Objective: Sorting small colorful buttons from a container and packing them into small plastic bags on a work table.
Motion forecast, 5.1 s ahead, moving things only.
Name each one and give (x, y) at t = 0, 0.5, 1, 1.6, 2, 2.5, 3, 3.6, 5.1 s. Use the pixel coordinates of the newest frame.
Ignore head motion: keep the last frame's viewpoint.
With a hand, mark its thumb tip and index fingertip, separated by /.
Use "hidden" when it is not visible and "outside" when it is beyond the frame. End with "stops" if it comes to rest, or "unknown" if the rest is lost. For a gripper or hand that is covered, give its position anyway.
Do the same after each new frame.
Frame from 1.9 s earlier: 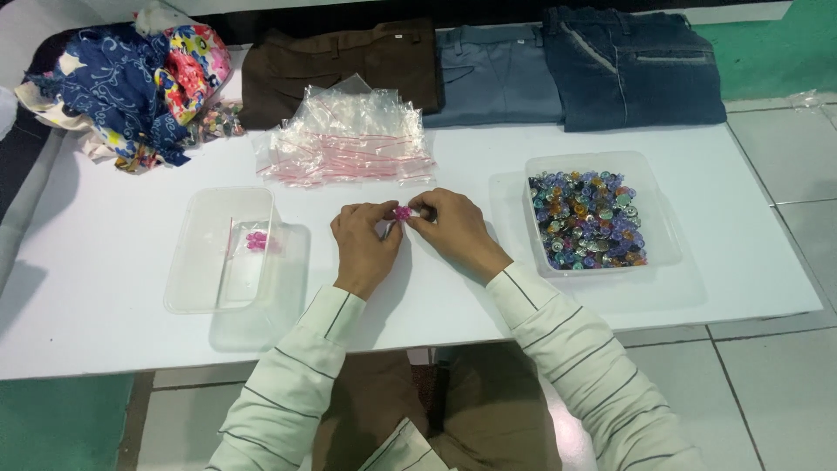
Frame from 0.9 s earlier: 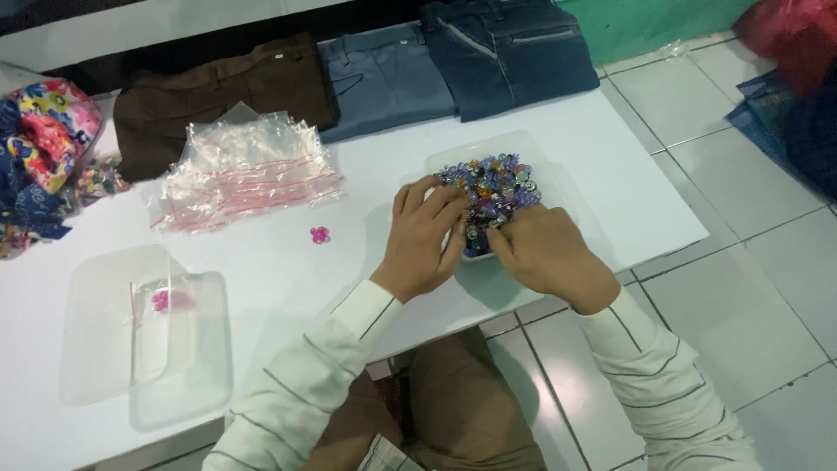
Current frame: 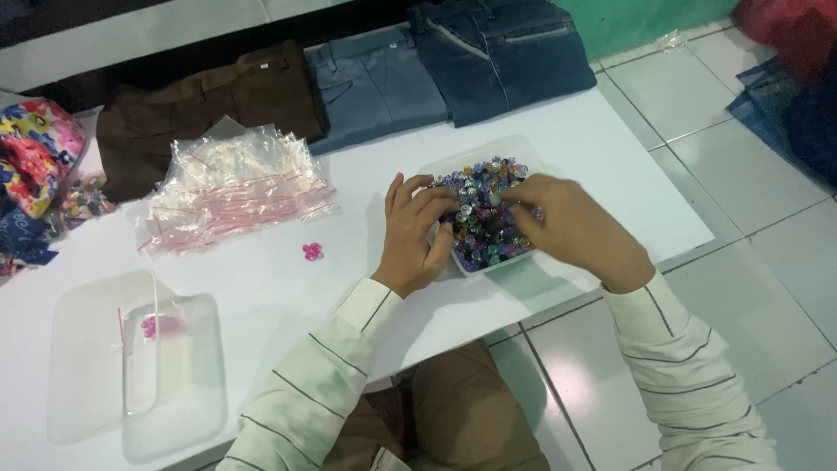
left hand: (446, 227)/(457, 215) (441, 226)/(453, 194) (433, 222)/(447, 189) (429, 217)/(442, 207) (424, 219)/(438, 188) (425, 217)/(440, 192) (425, 214)/(440, 198) (426, 213)/(442, 202) (451, 215)/(457, 198)
right hand: (513, 208)/(502, 197) (493, 201)/(492, 188) (487, 191)/(470, 171) (464, 227)/(450, 209) (450, 230)/(439, 214) (490, 196)/(481, 183) (498, 203)/(489, 193) (483, 198)/(477, 190) (494, 221)/(487, 211)

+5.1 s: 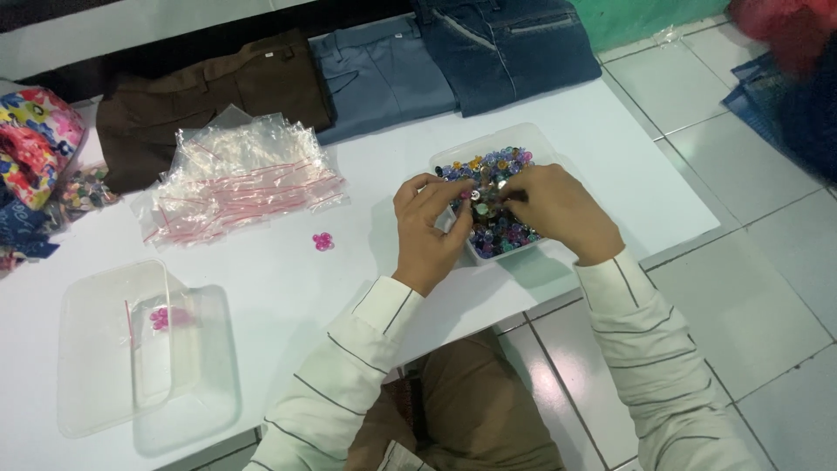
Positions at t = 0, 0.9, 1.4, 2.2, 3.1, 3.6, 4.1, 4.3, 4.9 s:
small pink button: (469, 192) (422, 185) (335, 249) stops
left hand: (468, 202)/(473, 184) (416, 201)/(416, 173) (319, 265)/(317, 249) (320, 271)/(317, 257) (323, 274)/(318, 265) (421, 296)/(431, 282) (497, 210)/(504, 199) (483, 207)/(491, 207) (468, 195)/(479, 187)
right hand: (507, 208)/(500, 198) (422, 195)/(410, 183) (342, 255)/(333, 249) (331, 264)/(328, 254) (351, 278)/(348, 259) (461, 354)/(436, 327) (555, 203)/(545, 184) (550, 205)/(535, 186) (514, 202)/(508, 197)

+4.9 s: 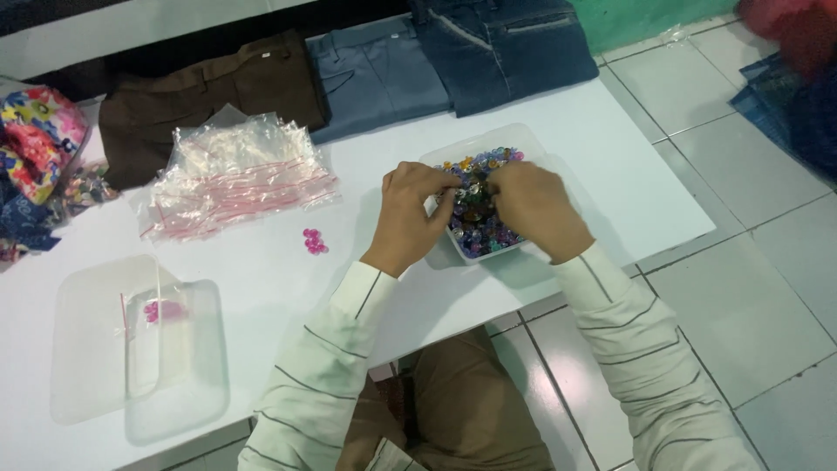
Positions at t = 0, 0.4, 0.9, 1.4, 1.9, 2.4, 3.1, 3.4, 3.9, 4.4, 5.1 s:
small pink button: hidden (464, 182) (440, 184) (426, 190) (427, 201) (424, 202) (356, 239) (309, 263) (309, 264) (307, 267) hidden
left hand: (450, 193)/(461, 185) (457, 193)/(466, 176) (437, 189)/(443, 180) (421, 195)/(426, 188) (424, 202)/(429, 195) (422, 205)/(426, 197) (353, 247)/(353, 240) (303, 276)/(305, 267) (305, 274)/(306, 264) (302, 274)/(294, 258) (305, 278)/(291, 237)
right hand: (500, 201)/(494, 196) (467, 185)/(462, 160) (454, 215)/(445, 196) (457, 210)/(451, 199) (454, 209)/(449, 199) (467, 188)/(463, 178) (358, 242)/(343, 223) (319, 268)/(311, 256) (318, 264)/(317, 257) (316, 269)/(314, 248) (301, 271)/(310, 228)

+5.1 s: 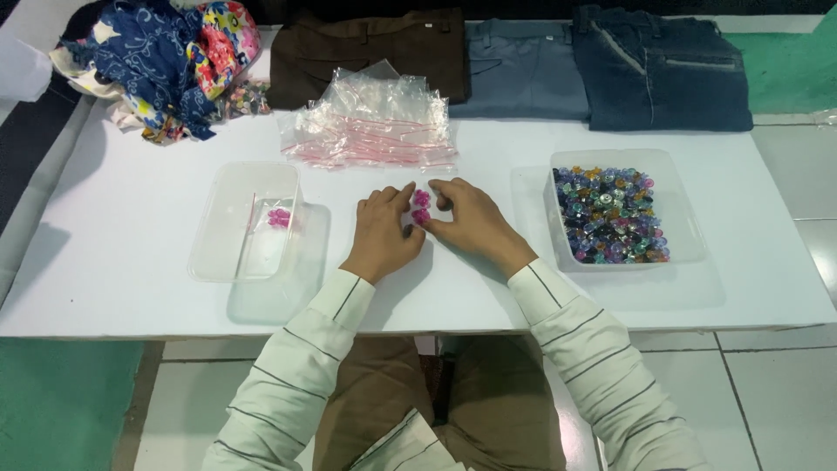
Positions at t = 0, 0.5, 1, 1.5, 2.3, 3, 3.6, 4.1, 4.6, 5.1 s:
small clear zip bag: hidden hidden hidden (330, 146) (438, 143) (420, 149) stops
left hand: (415, 230)/(412, 191) (416, 224)/(414, 186) (345, 159)/(337, 132) (343, 163)/(347, 160) (429, 148)/(432, 148) (419, 144)/(415, 151) (423, 155)/(426, 135) (422, 156)/(423, 133) (414, 157)/(418, 142) (419, 155)/(417, 140)
right hand: (416, 223)/(431, 188) (420, 219)/(427, 188) (455, 139)/(494, 112) (457, 144)/(487, 119) (451, 136)/(455, 123) (420, 164)/(419, 134) (430, 153)/(424, 136) (428, 162)/(427, 129) (436, 147)/(429, 134) (427, 166)/(423, 135)

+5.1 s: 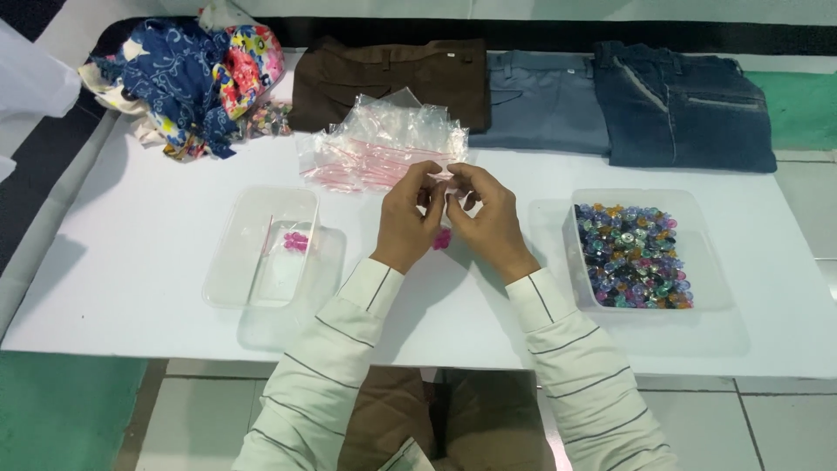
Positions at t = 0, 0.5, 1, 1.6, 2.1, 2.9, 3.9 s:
small clear zip bag: (443, 183) (445, 186) (443, 189) (442, 194) (441, 198) (435, 202) (421, 190)
left hand: (442, 188)/(441, 173) (433, 183)/(438, 180) (445, 190)/(441, 175) (440, 197)/(449, 179) (463, 220)/(450, 168) (448, 218)/(446, 173) (437, 194)/(422, 166)
right hand: (449, 199)/(447, 169) (457, 188)/(450, 164) (458, 193)/(450, 170) (449, 191)/(444, 193) (451, 187)/(452, 182) (436, 201)/(443, 196) (457, 208)/(445, 193)

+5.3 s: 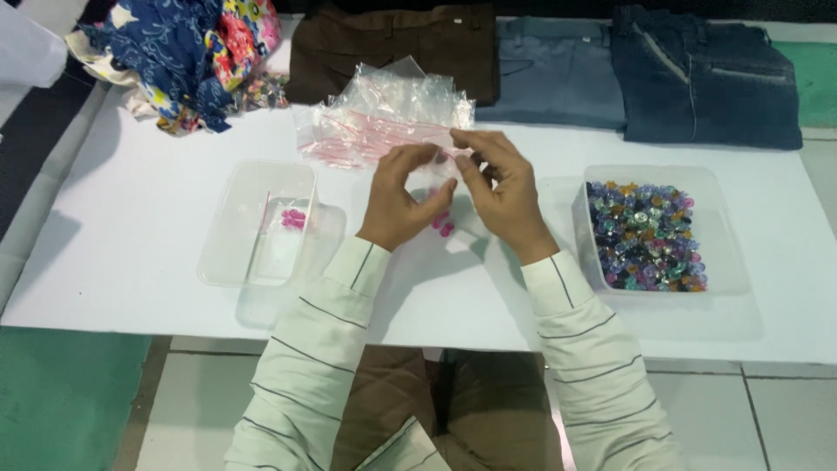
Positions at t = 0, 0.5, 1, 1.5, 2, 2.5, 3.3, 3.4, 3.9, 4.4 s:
small clear zip bag: (437, 173) (419, 168) (421, 167) (432, 172) (419, 165) (419, 165) (435, 182) (429, 174) (415, 163) (435, 179)
bunch of pink buttons: (442, 224) (442, 224) (442, 224) (442, 224) (442, 224) (442, 224) (442, 224) (442, 224) (423, 227) (421, 196)
left hand: (453, 183)/(440, 150) (440, 174)/(424, 144) (440, 177)/(424, 145) (447, 182)/(432, 148) (437, 170)/(421, 139) (437, 170)/(419, 140) (459, 191)/(444, 156) (449, 180)/(433, 146) (434, 167)/(412, 139) (457, 186)/(439, 153)
right hand: (458, 156)/(452, 132) (454, 239)/(439, 209) (446, 225)/(442, 216) (463, 158)/(461, 152) (447, 202)/(437, 194) (440, 224)/(428, 214) (450, 159)/(447, 147) (466, 150)/(459, 146) (428, 231)/(426, 224) (463, 153)/(459, 146)

